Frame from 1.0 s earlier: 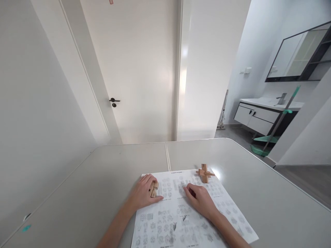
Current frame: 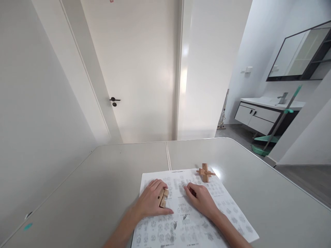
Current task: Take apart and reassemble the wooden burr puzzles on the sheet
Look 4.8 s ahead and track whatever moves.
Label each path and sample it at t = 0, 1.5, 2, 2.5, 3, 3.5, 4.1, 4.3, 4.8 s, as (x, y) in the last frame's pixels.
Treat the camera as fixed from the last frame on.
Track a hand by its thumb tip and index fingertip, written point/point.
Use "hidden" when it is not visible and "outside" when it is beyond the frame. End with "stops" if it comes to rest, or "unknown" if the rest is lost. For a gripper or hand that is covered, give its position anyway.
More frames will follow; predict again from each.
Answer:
small light wooden burr puzzle: (163, 198) (165, 198) (165, 196) (163, 183) (164, 185) (166, 186) (165, 188) (166, 188) (157, 178)
left hand: (173, 216)/(168, 192) (165, 215)/(161, 193) (166, 209)/(162, 189) (165, 191)/(162, 176) (169, 195)/(165, 179) (172, 198)/(167, 181) (172, 197)/(167, 184) (173, 198)/(167, 184) (165, 182)/(157, 174)
right hand: (185, 187)/(192, 197) (180, 200)/(182, 200) (173, 207)/(176, 204) (170, 181)/(166, 180) (170, 185)/(170, 182) (172, 182)/(171, 182) (171, 186)/(170, 184) stops

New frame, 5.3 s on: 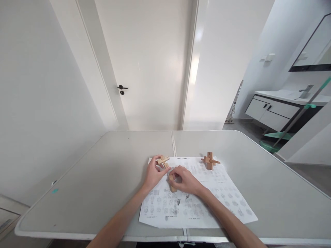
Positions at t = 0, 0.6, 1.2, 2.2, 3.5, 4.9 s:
small light wooden burr puzzle: (163, 162) (166, 163) (168, 165) (170, 168) (172, 168) (196, 156)
light notched wooden block: (172, 184) (180, 181) (176, 164) hidden hidden hidden
left hand: (170, 167)/(163, 157) (172, 169)/(165, 158) (172, 171)/(167, 159) (174, 176)/(171, 165) (176, 177)/(176, 161) (172, 167)/(172, 169)
right hand: (173, 181)/(172, 180) (177, 175)/(174, 176) (179, 161)/(181, 165) (174, 170)/(177, 171) (176, 165)/(178, 173) (182, 160)/(184, 165)

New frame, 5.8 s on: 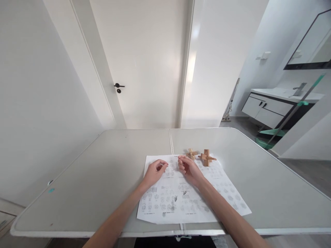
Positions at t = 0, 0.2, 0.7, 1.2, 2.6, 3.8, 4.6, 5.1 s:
brown slotted wooden puzzle slat: (206, 158) (206, 158) (206, 158) (206, 158) (206, 158) (208, 155) (169, 165) (168, 164)
left hand: (168, 164)/(168, 167) (168, 164)/(168, 167) (168, 164)/(168, 167) (168, 164)/(167, 167) (168, 164)/(168, 168) (168, 165)/(168, 168) (171, 176)/(170, 159) (171, 175)/(167, 157)
right hand: (180, 158)/(181, 158) (181, 158)/(182, 158) (186, 157)/(190, 161) (190, 152)/(194, 161) (196, 152)/(196, 160) (203, 150)/(200, 158) (168, 174)/(175, 178) (175, 160)/(179, 171)

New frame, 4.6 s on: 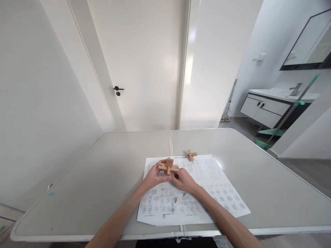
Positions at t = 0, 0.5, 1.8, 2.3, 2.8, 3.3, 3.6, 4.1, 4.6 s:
brown slotted wooden puzzle slat: (169, 167) (167, 166) (169, 161) (169, 162) (169, 159) (171, 161) (178, 156) (175, 157) (172, 160)
brown notched wooden puzzle slat: hidden hidden (162, 159) (162, 160) (165, 155) (166, 160) (173, 154) (170, 155) (167, 159)
brown wooden puzzle key slat: hidden hidden hidden hidden hidden (174, 172) (168, 159) (156, 160) hidden
left hand: (171, 178)/(169, 160) (171, 177)/(167, 159) (169, 170)/(167, 163) (170, 170)/(167, 164) (166, 164)/(164, 166) (173, 176)/(171, 175) (164, 165)/(164, 163) (153, 161)/(153, 161) (158, 159)/(158, 166)
right hand: (168, 175)/(175, 180) (175, 162)/(179, 172) (174, 163)/(175, 170) (174, 163)/(174, 170) (175, 161)/(175, 166) (178, 159)/(179, 167) (183, 156)/(183, 162) (181, 156)/(182, 163) (178, 158)/(180, 166)

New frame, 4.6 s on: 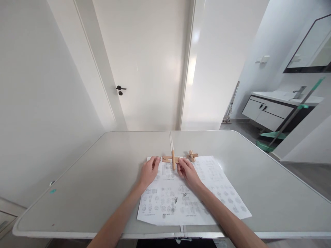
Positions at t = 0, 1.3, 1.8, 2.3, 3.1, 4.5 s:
brown slotted wooden puzzle slat: (173, 160) (176, 164) (175, 164) (176, 164) (177, 164) (177, 167)
left hand: (159, 159)/(159, 165) (163, 160)/(161, 167) (162, 160)/(161, 167) (164, 161)/(162, 170) (164, 161)/(162, 170) (165, 164)/(159, 171)
right hand: (180, 158)/(181, 166) (177, 162)/(175, 161) (177, 162)/(175, 161) (177, 163)/(175, 161) (178, 162)/(176, 160) (176, 164)/(178, 159)

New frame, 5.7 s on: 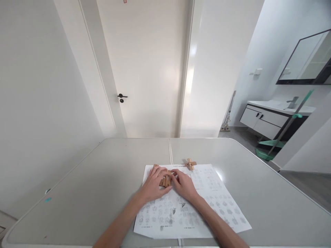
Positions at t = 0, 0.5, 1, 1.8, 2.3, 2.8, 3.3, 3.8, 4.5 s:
small light wooden burr puzzle: (190, 164) (190, 164) (190, 163) (167, 172) stops
brown slotted wooden puzzle slat: (168, 181) (148, 168) stops
brown notched wooden puzzle slat: (163, 182) (145, 169) (148, 167) stops
left hand: (169, 187)/(171, 176) (159, 175)/(165, 173) (163, 180)/(168, 184) (163, 171)/(170, 171) (166, 176)/(166, 167) (166, 179)/(167, 167) (166, 180)/(165, 167) (170, 181)/(166, 167) (171, 179)/(167, 166)
right hand: (173, 175)/(170, 173) (174, 177)/(171, 176) (183, 171)/(186, 162) (173, 177)/(169, 179) (169, 179)/(169, 173) (171, 176)/(169, 185) (170, 177)/(172, 187) (170, 177)/(170, 180) (169, 181)/(169, 170)

